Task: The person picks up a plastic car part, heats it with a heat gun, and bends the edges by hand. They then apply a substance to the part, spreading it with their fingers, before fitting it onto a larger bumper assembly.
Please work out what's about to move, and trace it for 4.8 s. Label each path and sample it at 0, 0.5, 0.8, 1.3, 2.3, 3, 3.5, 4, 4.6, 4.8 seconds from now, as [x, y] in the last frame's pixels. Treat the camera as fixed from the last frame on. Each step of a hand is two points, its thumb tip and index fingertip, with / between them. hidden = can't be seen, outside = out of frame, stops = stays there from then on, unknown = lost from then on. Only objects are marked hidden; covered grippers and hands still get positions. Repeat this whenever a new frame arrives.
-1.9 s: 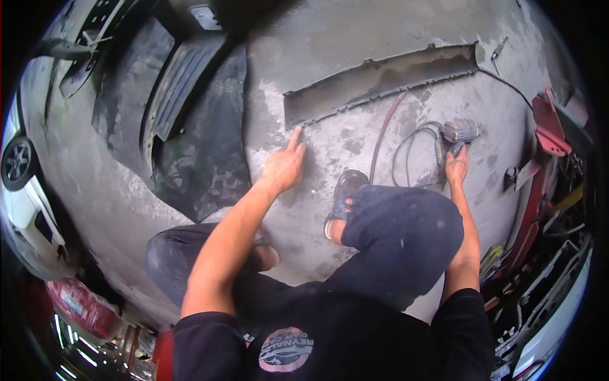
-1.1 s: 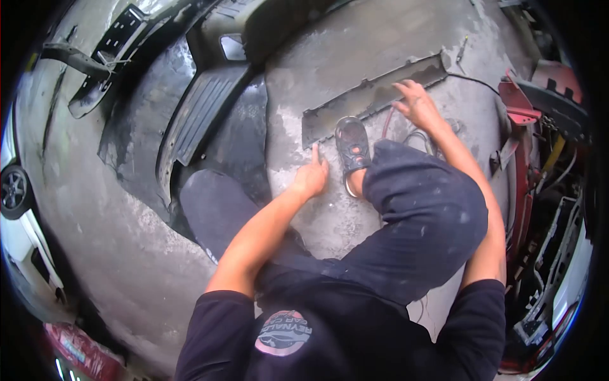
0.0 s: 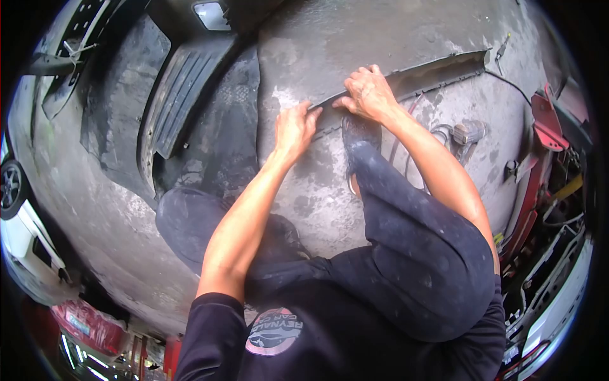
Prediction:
long black plastic bumper trim: [398, 85] [398, 89] [405, 84] [415, 81] [412, 86] [402, 86] stops
left hand: [317, 108]/[312, 104] [327, 107]/[324, 95] [359, 90]/[358, 78] [369, 89]/[375, 79] [336, 104]/[339, 93] [321, 112]/[320, 103] [317, 113]/[319, 104] [326, 110]/[320, 108] [328, 105]/[320, 103] [326, 106]/[317, 107]
right hand: [339, 100]/[353, 89] [387, 84]/[383, 68] [384, 83]/[381, 74] [384, 78]/[382, 76] [388, 84]/[382, 79] [347, 103]/[354, 91] [343, 99]/[355, 95] [356, 101]/[356, 95] [344, 99]/[352, 92] [344, 97]/[351, 92]

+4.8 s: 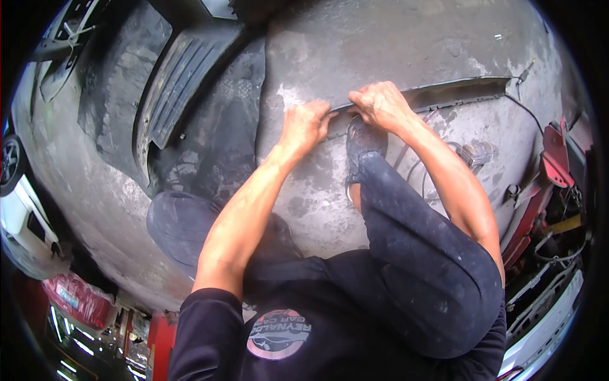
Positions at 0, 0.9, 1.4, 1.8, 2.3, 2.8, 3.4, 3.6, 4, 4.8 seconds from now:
left hand: [334, 113]/[324, 113] [337, 120]/[329, 101] [336, 118]/[334, 105] [341, 112]/[327, 112] [330, 105]/[325, 106] [340, 109]/[326, 110] [332, 127]/[323, 122] [315, 122]/[322, 131] [328, 122]/[335, 128] [321, 108]/[339, 120]
right hand: [354, 106]/[362, 101] [416, 84]/[410, 65] [367, 107]/[376, 98] [355, 106]/[365, 100] [361, 99]/[362, 97] [357, 105]/[367, 97] [373, 111]/[373, 107] [382, 113]/[372, 101] [388, 119]/[375, 102] [375, 110]/[375, 105]

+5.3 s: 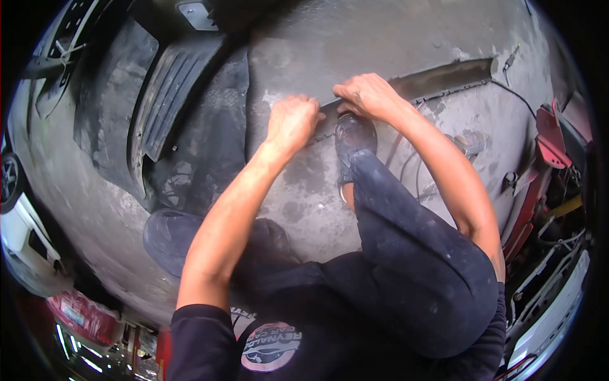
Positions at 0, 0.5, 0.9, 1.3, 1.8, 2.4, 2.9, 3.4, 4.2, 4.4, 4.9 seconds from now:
long black plastic bumper trim: [404, 88] [401, 84] [404, 83] [404, 86] [400, 103] [415, 105] [408, 102] [402, 102] [391, 91] stops
left hand: [320, 111]/[309, 110] [321, 104]/[306, 104] [320, 105]/[306, 105] [319, 104]/[306, 105] [307, 142]/[314, 125] [320, 156]/[323, 138] [298, 140]/[303, 113] [299, 135]/[305, 120] [311, 122]/[303, 111] [313, 122]/[304, 113] [311, 121]/[303, 117]
right hand: [344, 103]/[348, 94] [340, 96]/[345, 90] [343, 96]/[349, 87] [348, 93]/[353, 89] [378, 117]/[374, 105] [449, 105]/[449, 103] [458, 104]/[456, 99] [422, 86]/[421, 91] [332, 122]/[332, 105] [325, 120]/[326, 110] [321, 117]/[327, 107]

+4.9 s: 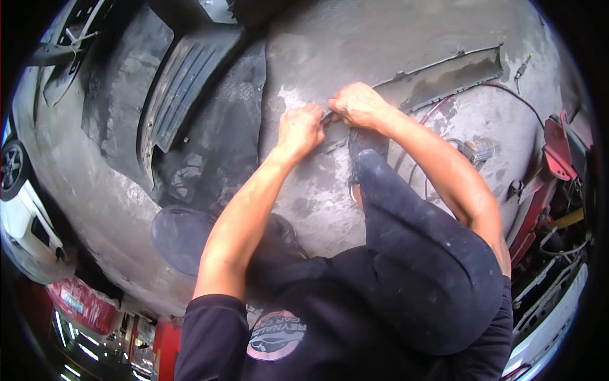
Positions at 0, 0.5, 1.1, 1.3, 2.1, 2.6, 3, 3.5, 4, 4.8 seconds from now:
long black plastic bumper trim: [409, 91] [414, 89] [432, 89] [433, 89] [423, 93] [422, 92] [419, 91] [429, 91] [420, 94] [421, 93]
corded heat gun: [479, 150] [479, 150] [480, 149] [476, 151] [449, 163] [447, 153] [433, 152] [428, 148] [432, 150] [435, 147]
left hand: [326, 119]/[318, 115] [328, 122]/[320, 117] [343, 118]/[353, 102] [349, 113]/[357, 97] [344, 118]/[348, 103] [345, 121]/[344, 106] [344, 119]/[343, 106] [346, 122]/[344, 108] [341, 123]/[339, 109] [338, 128]/[333, 115]
right hand: [336, 115]/[343, 106] [364, 105]/[369, 97] [469, 151]/[485, 155] [464, 161]/[475, 158] [456, 212]/[446, 189] [454, 197]/[441, 177] [446, 194]/[430, 182] [438, 190]/[421, 185] [446, 191]/[425, 182] [445, 186]/[424, 180]

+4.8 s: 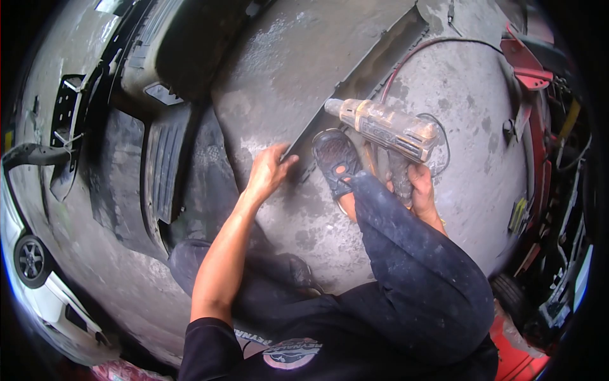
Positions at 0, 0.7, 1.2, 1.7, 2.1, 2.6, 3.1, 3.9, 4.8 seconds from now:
corded heat gun: [387, 129] [387, 127] [385, 130] [386, 130] [384, 132] [387, 127] [385, 129] [380, 140] [410, 100]
left hand: [295, 154]/[288, 145] [293, 159]/[289, 145] [292, 162]/[287, 154] [290, 165]/[284, 156] [288, 165]/[284, 156] [288, 167]/[284, 158] [288, 166]/[285, 157] [289, 164]/[290, 154] [297, 142]/[293, 136]
right hand: [411, 159]/[392, 165] [415, 158]/[395, 162] [409, 161]/[393, 168] [412, 162]/[397, 168] [409, 163]/[395, 168] [413, 157]/[399, 165] [410, 162]/[397, 167] [410, 162]/[400, 167] [378, 99]/[365, 78]

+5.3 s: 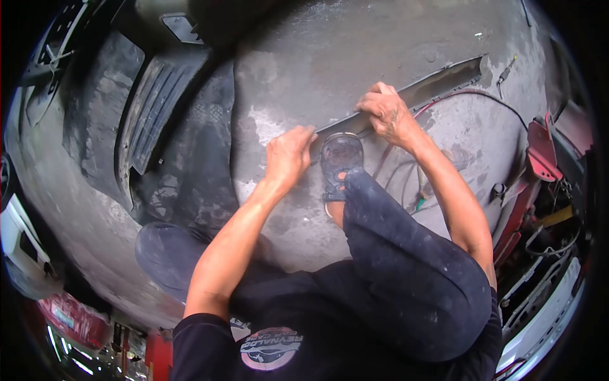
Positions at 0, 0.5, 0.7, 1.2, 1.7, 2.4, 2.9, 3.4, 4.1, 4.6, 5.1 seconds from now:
left hand: [312, 135]/[312, 127] [314, 133]/[313, 127] [323, 136]/[323, 124] [351, 119]/[356, 111] [347, 121]/[356, 109] [362, 120]/[363, 108] [359, 122]/[357, 107] [324, 130]/[323, 123] [312, 143]/[307, 130] [306, 136]/[303, 132] [307, 137]/[303, 131]
right hand: [373, 112]/[360, 105] [376, 113]/[360, 103] [390, 105]/[376, 86] [377, 108]/[377, 99] [375, 106]/[382, 101] [383, 104]/[393, 101] [379, 105]/[377, 98] [368, 115]/[365, 107] [373, 112]/[364, 103] [363, 116]/[364, 108] [369, 114]/[365, 106]

